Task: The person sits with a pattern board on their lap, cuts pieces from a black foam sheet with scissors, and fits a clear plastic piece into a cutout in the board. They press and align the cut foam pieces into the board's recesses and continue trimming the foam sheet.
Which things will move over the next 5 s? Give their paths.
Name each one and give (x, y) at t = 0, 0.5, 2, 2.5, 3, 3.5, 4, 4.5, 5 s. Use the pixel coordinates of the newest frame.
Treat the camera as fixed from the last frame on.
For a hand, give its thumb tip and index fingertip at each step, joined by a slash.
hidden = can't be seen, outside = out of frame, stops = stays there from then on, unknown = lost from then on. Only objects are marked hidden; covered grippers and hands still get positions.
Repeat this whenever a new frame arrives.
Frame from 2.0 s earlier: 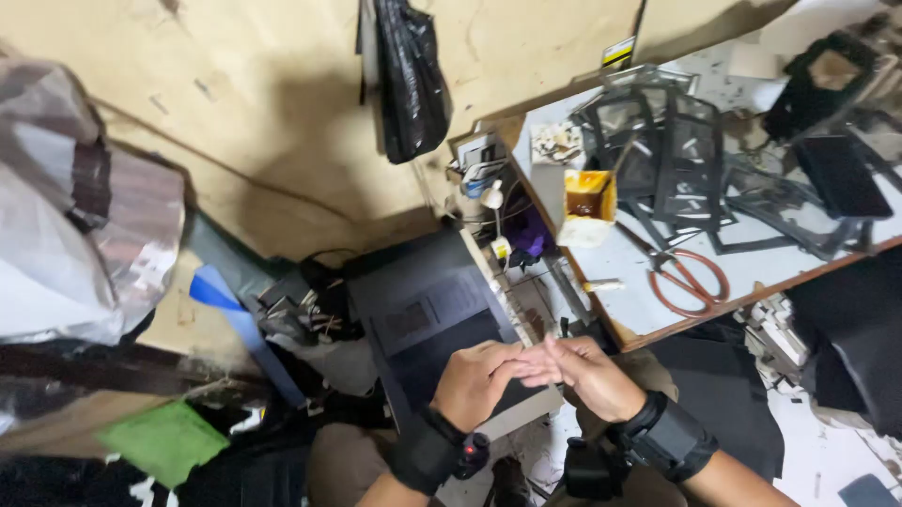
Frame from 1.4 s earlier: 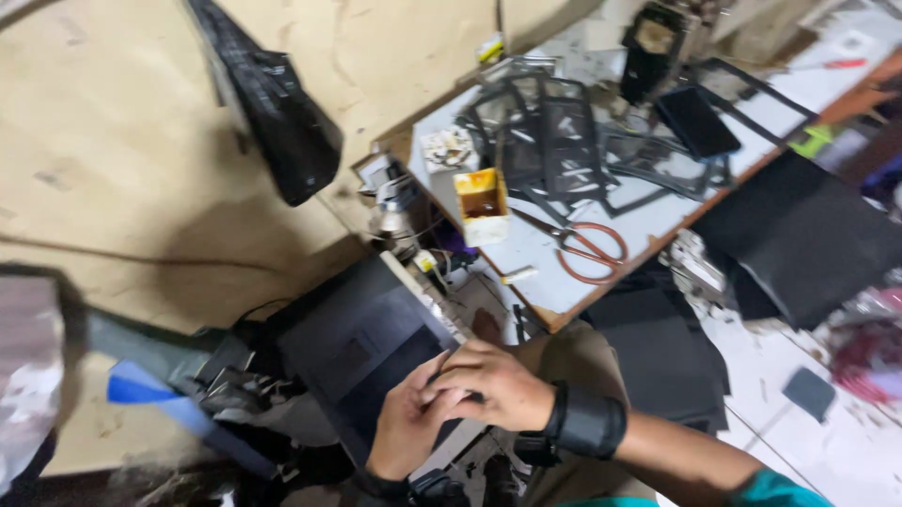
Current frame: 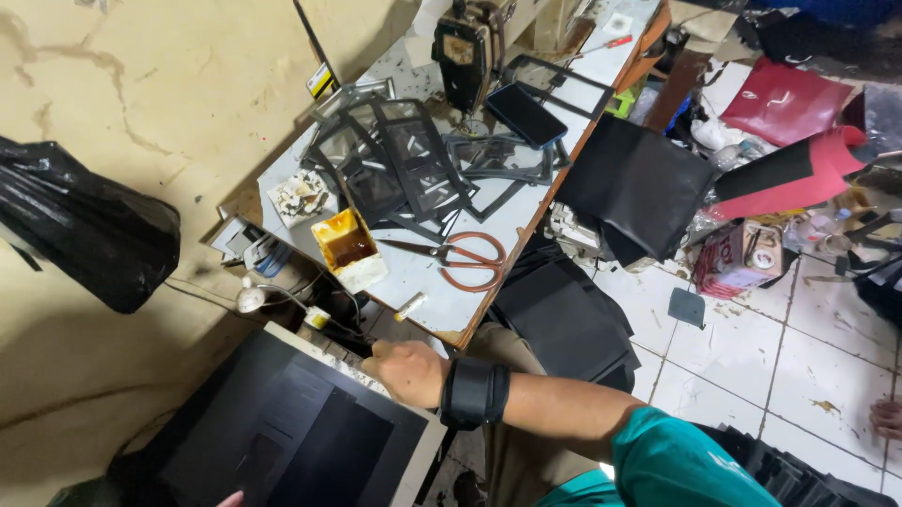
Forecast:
black sheet with card-slot panel: (282, 437) (282, 437) hidden hidden hidden (296, 491) (316, 489) (331, 463) (331, 445)
right hand: (369, 376)/(379, 378) (395, 372)/(380, 370) (392, 355)/(394, 361) (395, 357)/(390, 357) (391, 350)/(392, 352) (390, 345)/(403, 330) (399, 346)/(399, 334) (401, 349)/(399, 341) (416, 334)/(402, 331)

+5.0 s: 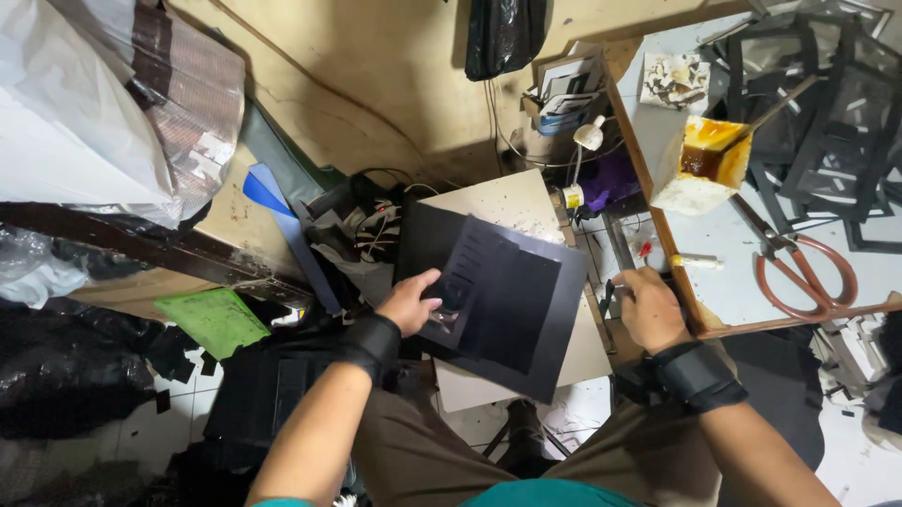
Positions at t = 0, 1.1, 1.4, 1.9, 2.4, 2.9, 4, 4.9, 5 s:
black sheet with card-slot panel: (486, 300) (502, 288) (492, 285) stops
clear plastic window with black border: hidden hidden hidden hidden hidden hidden (836, 155) (753, 263) (671, 283)
long white tape backing strip: hidden hidden hidden hidden hidden hidden hidden (706, 223) (627, 245)
left hand: (439, 301)/(437, 273) (468, 309)/(468, 285) (475, 317)/(477, 295) (464, 326)/(468, 305) (431, 334)/(435, 311) (458, 319)/(447, 333) (447, 334)/(438, 346) (565, 348)/(560, 298) (547, 342)/(541, 290)
right hand: (624, 295)/(614, 282) (608, 297)/(605, 286) (625, 311)/(619, 299) (779, 406)/(777, 415) (692, 427)/(701, 429) (817, 394)/(820, 394) (790, 229)/(787, 238) outside (831, 264)/(816, 248)

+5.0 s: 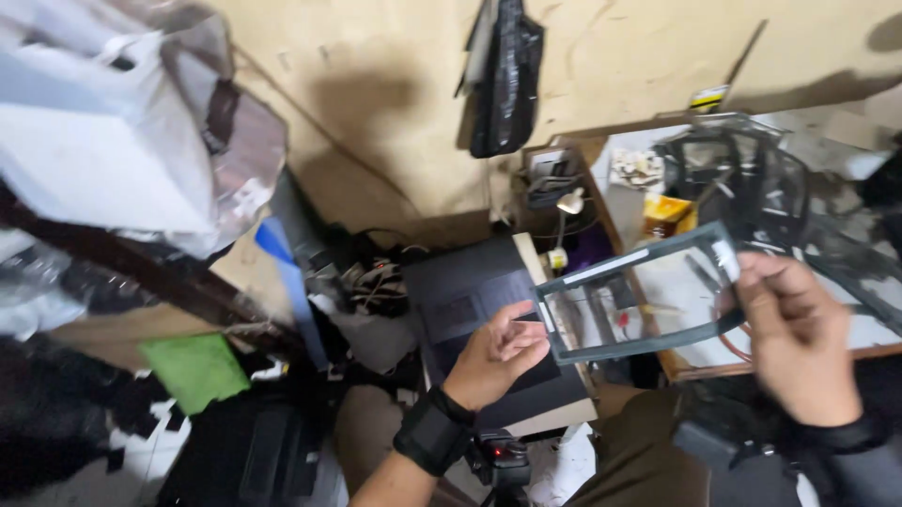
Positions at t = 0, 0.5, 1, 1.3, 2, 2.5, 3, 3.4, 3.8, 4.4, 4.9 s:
clear plastic window with black border: (641, 296) (550, 305) (538, 332) (537, 329) (534, 336) (535, 337) (519, 335) (535, 352) (530, 296) (495, 285) (498, 285)
long white tape backing strip: (606, 266) (538, 273) hidden hidden hidden hidden (543, 320) (555, 323) (559, 276) (522, 278) (525, 281)
left hand: (545, 347)/(536, 309) (467, 329)/(471, 316) (512, 329)/(519, 318) (521, 337)/(527, 314) (525, 345)/(530, 322) (522, 347)/(526, 320) (488, 320)/(499, 311) (490, 308)/(487, 279) (533, 354)/(536, 343) (524, 351)/(524, 317) (529, 354)/(527, 322)
right hand: (751, 275)/(740, 265) (630, 303)/(635, 280) (552, 345)/(548, 320) (539, 345)/(535, 325) (536, 344)/(534, 337) (547, 339)/(540, 339) (579, 366)/(599, 358) (562, 354)/(548, 336) (571, 315)/(582, 289) (546, 363)/(536, 345) (547, 363)/(540, 351)

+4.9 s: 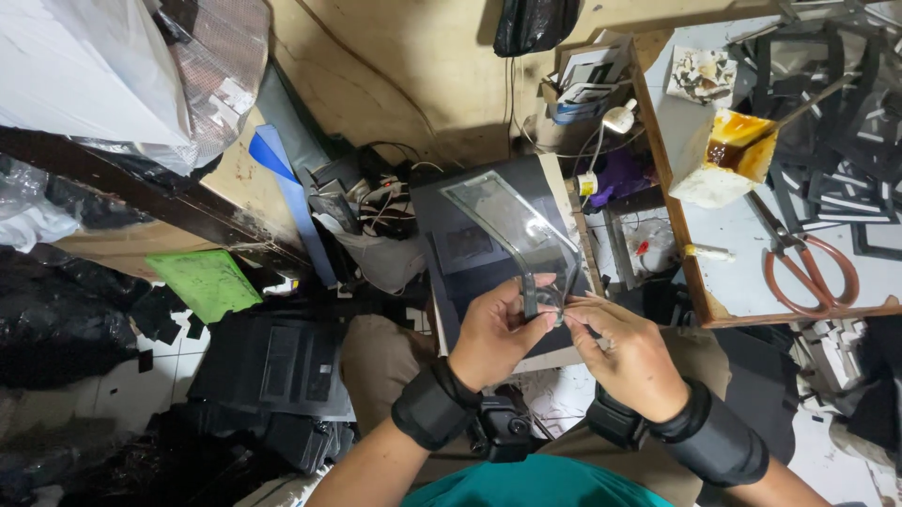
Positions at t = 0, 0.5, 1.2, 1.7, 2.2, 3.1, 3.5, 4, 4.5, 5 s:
clear plastic window with black border: (524, 237) (526, 246) (534, 257) (533, 264) (529, 268) (535, 265) (537, 264) (534, 276) (484, 278) (508, 295)
long white tape backing strip: (557, 234) (551, 239) (558, 242) (571, 265) (554, 269) (557, 268) (560, 265) (616, 276) (532, 240) (582, 288)
left hand: (554, 317)/(554, 280) (555, 318)/(554, 282) (522, 312)/(529, 276) (550, 316)/(543, 313) (541, 322)/(552, 319) (545, 329)/(541, 322) (549, 326)/(543, 323) (524, 315)/(512, 316) (501, 319)/(493, 329) (497, 346)/(491, 339)
right hand: (574, 329)/(566, 314) (572, 330)/(566, 316) (618, 318)/(615, 297) (579, 329)/(582, 300) (579, 330)/(568, 310) (573, 321)/(571, 322) (574, 318)/(571, 320) (658, 292)/(657, 282) (620, 326)/(625, 278) (608, 290)/(596, 294)

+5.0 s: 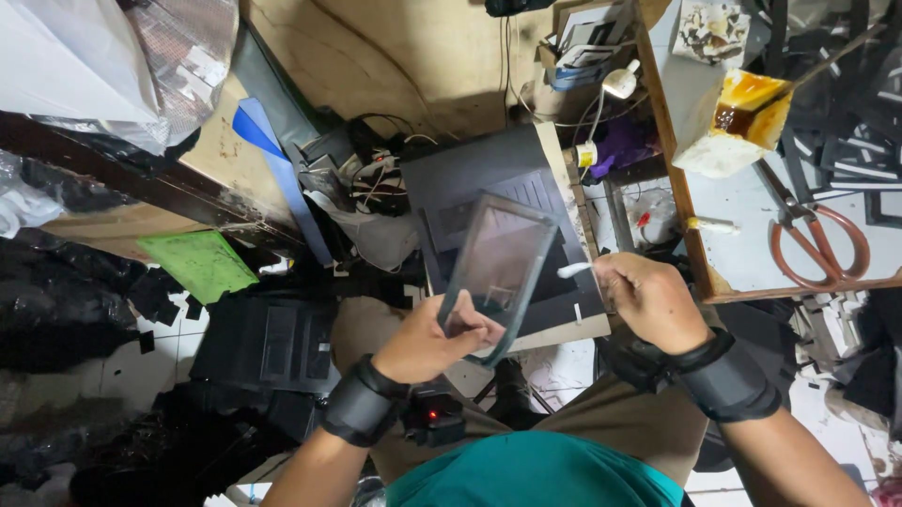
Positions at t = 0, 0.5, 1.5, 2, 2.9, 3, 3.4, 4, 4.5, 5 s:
clear plastic window with black border: (498, 277) (429, 273) (603, 247) (611, 246) (556, 309) (541, 308) (525, 308) (526, 299) (522, 301) (515, 305)
left hand: (487, 331)/(481, 324) (456, 278)/(459, 279) (520, 321)/(498, 270) (541, 369)/(529, 368) (476, 323)/(470, 329) (470, 326)/(462, 338) (463, 314)/(456, 329) (464, 308)/(458, 326) (463, 311)/(453, 328) (463, 316)/(453, 333)
right hand: (603, 271)/(591, 275) (549, 336)/(548, 307) (639, 257)/(636, 266) (648, 258)/(645, 260) (601, 300)/(595, 304) (598, 300)/(596, 294) (586, 289)/(588, 287) (588, 283)/(592, 284) (580, 282)/(584, 284) (575, 287)/(575, 272)

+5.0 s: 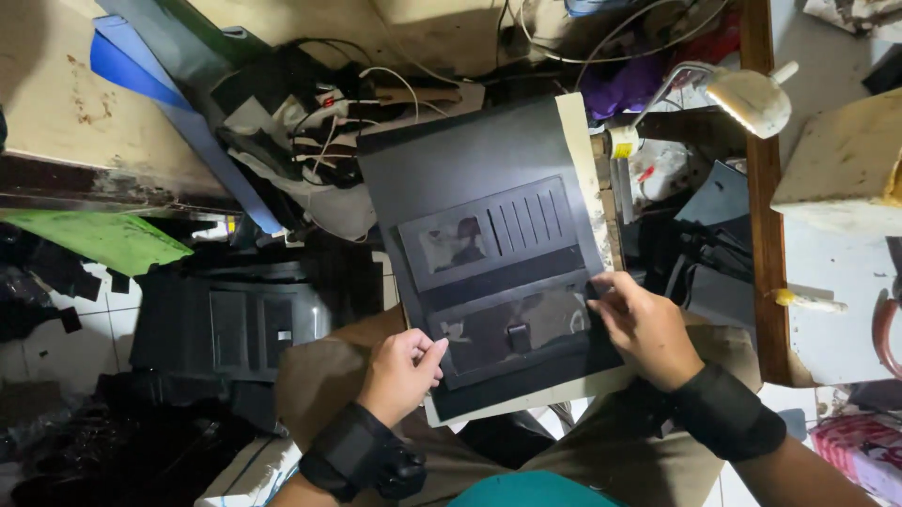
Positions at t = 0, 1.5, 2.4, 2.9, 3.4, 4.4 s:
left hand: (447, 343)/(434, 366) (449, 338)/(433, 363) (447, 337)/(436, 313) (455, 363)/(435, 312) (456, 368)/(435, 317) (478, 375)/(510, 353)
right hand: (594, 309)/(594, 288) (605, 302)/(593, 278) (595, 296)/(577, 279) (589, 305)/(580, 278) (586, 302)/(575, 275) (613, 334)/(581, 302)

